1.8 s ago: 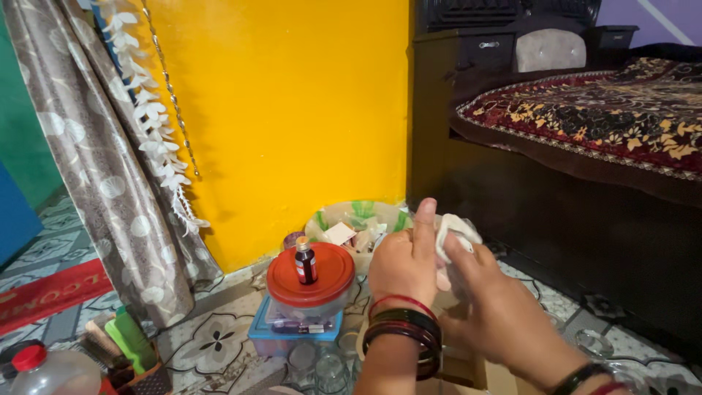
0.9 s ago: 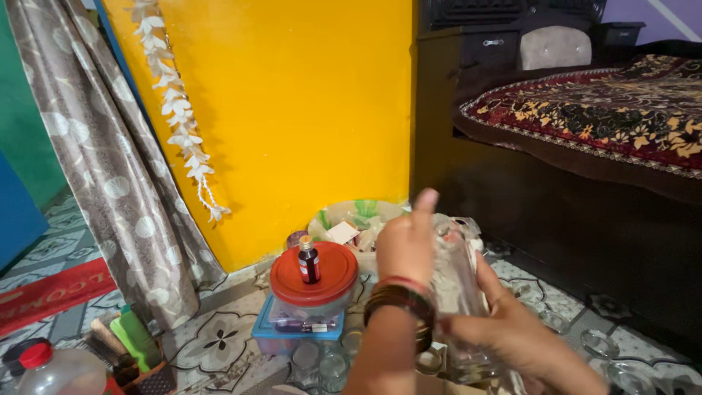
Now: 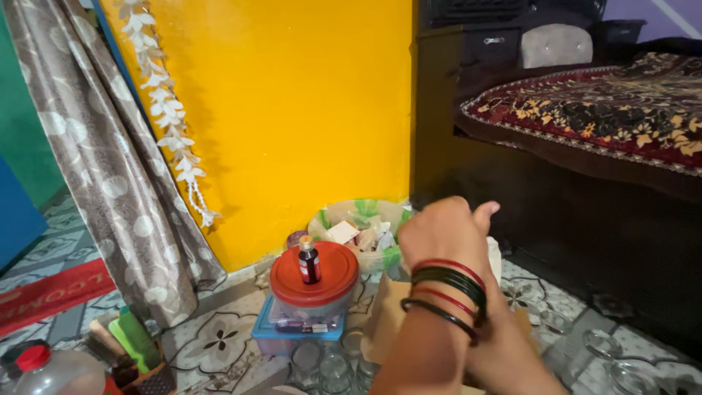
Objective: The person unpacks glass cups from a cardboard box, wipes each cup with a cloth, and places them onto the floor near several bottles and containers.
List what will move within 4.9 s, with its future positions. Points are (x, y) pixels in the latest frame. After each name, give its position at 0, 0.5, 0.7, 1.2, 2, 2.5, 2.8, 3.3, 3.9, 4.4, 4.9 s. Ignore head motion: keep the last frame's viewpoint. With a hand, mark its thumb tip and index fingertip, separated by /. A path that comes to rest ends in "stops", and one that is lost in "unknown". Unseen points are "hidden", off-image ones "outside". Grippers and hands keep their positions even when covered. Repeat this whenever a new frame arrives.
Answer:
off-white cloth: (494, 261) (480, 259) (485, 272) (503, 281) (522, 321) (497, 315) (488, 325) (489, 340) (488, 341) (485, 345) (590, 303)
tall clear glass cup: (478, 278) (486, 261) (487, 258) (488, 258) (476, 265) (469, 305) (412, 287) (423, 288) (426, 295) (431, 297) (437, 299)
left hand: (496, 205)/(464, 231) (516, 252)/(425, 246) (534, 267)/(449, 258) (530, 262)/(482, 267) (508, 262)/(506, 271) (472, 314)/(431, 295) (439, 310)/(430, 289) (434, 302)/(437, 296) (442, 309)/(444, 306) (445, 324)/(439, 288) (577, 325)/(558, 281)
right hand: (441, 334)/(474, 248) (521, 258)/(490, 267) (542, 257)/(508, 280) (596, 280)/(512, 272) (553, 261)/(521, 282) (515, 295)/(498, 295) (490, 324)/(498, 309) (480, 360)/(488, 331) (479, 364)/(482, 326) (482, 358)/(495, 332) (595, 314)/(603, 298)

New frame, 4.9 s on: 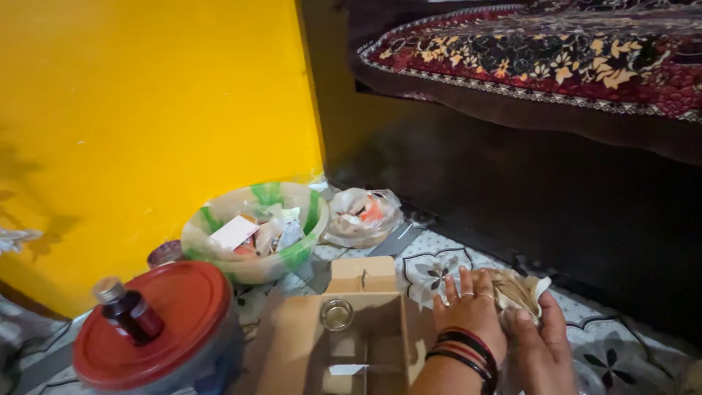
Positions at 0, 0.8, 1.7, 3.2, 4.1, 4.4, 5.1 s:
off-white cloth: (516, 296) (518, 302) (458, 264) (474, 291) (477, 315) (472, 323) (503, 378)
tall clear glass cup: (486, 330) (498, 323) (420, 279) outside outside outside (422, 389)
left hand: (503, 327)/(478, 270) (494, 321)/(487, 296) (418, 240)/(395, 204) (250, 246)/(339, 244) (340, 245)/(298, 296) (381, 276)/(303, 276) (434, 282)/(347, 267)
right hand: (522, 312)/(529, 285) (537, 319)/(542, 298) (484, 257)/(448, 258) (446, 301)/(397, 275) (452, 304)/(402, 307) (457, 308)/(406, 309) (481, 307)/(418, 324)

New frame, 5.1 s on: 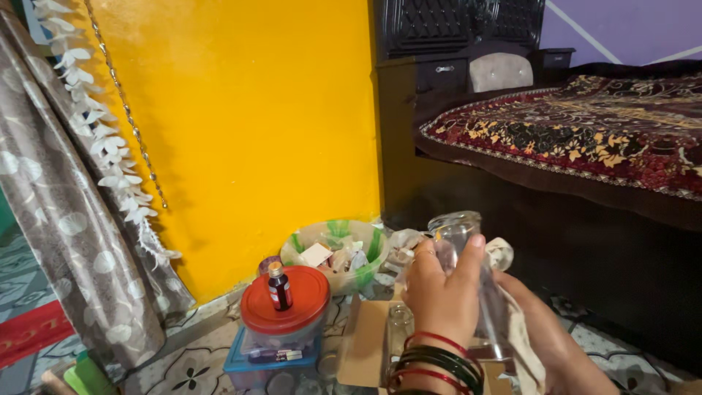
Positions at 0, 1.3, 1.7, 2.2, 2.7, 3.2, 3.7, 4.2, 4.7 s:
off-white cloth: (511, 307) (489, 274) (463, 292) (438, 285) (454, 283) (432, 284) (444, 290) (442, 283) (446, 281)
tall clear glass cup: (474, 285) (396, 255) (403, 246) (402, 255) (440, 264) (424, 268) (432, 276) (434, 272) (432, 267)
left hand: (480, 239)/(442, 243) (393, 234)/(369, 240) (396, 221)/(372, 215) (384, 224)/(389, 222) (425, 228)/(437, 235) (397, 240)/(427, 235) (423, 236)/(435, 249) (406, 241)/(449, 248) (414, 243)/(440, 247)
right hand: (500, 271)/(468, 285) (479, 288)/(472, 273) (517, 263)/(489, 264) (536, 261)/(438, 269) (558, 275)/(460, 260) (586, 257)/(448, 258) (526, 274)/(439, 275) (572, 280)/(483, 282) (567, 264)/(465, 262)

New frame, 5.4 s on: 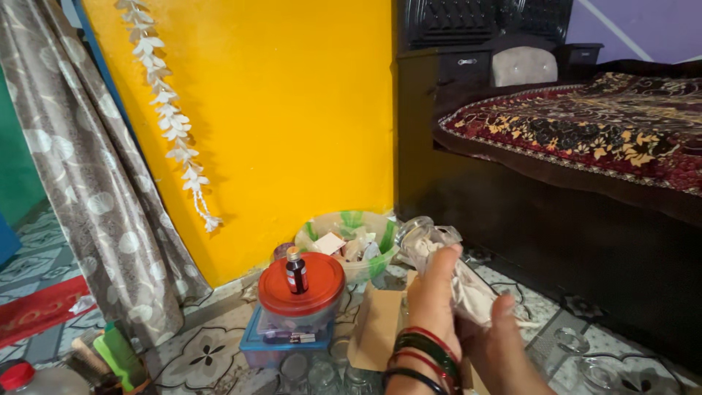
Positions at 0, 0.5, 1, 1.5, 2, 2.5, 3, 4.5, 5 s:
off-white cloth: (469, 291) (476, 282) (472, 257) (481, 266) (490, 296) (551, 256) (523, 206) (512, 200) (507, 204)
tall clear glass cup: (452, 276) (463, 269) (459, 246) (461, 249) (426, 247) (423, 239) (462, 239) (473, 249) (474, 262)
left hand: (437, 242)/(445, 253) (449, 235)/(468, 254) (445, 224)/(474, 228) (465, 217)/(448, 223) (433, 220)/(440, 226) (444, 234)/(419, 238) (487, 228)/(472, 228) (511, 278)/(470, 248) (495, 276)/(450, 245)
right hand: (516, 292)/(448, 292) (559, 274)/(477, 278) (606, 240)/(506, 245) (514, 281)/(465, 260) (468, 311)/(459, 276) (542, 255)/(506, 273) (490, 216)/(466, 224) (479, 227)/(476, 192) (470, 223)/(477, 205)

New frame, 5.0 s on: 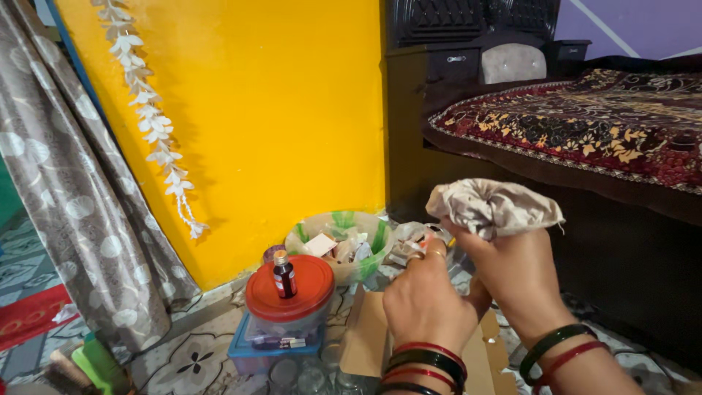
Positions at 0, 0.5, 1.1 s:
off-white cloth: (494, 208) (472, 219) (436, 274)
tall clear glass cup: (461, 269) (434, 261) (412, 322)
left hand: (483, 283)/(436, 251) (458, 281)/(416, 251) (411, 336)/(397, 303)
right hand: (456, 228)/(463, 210) (425, 230)/(437, 227) (416, 295)/(430, 276)

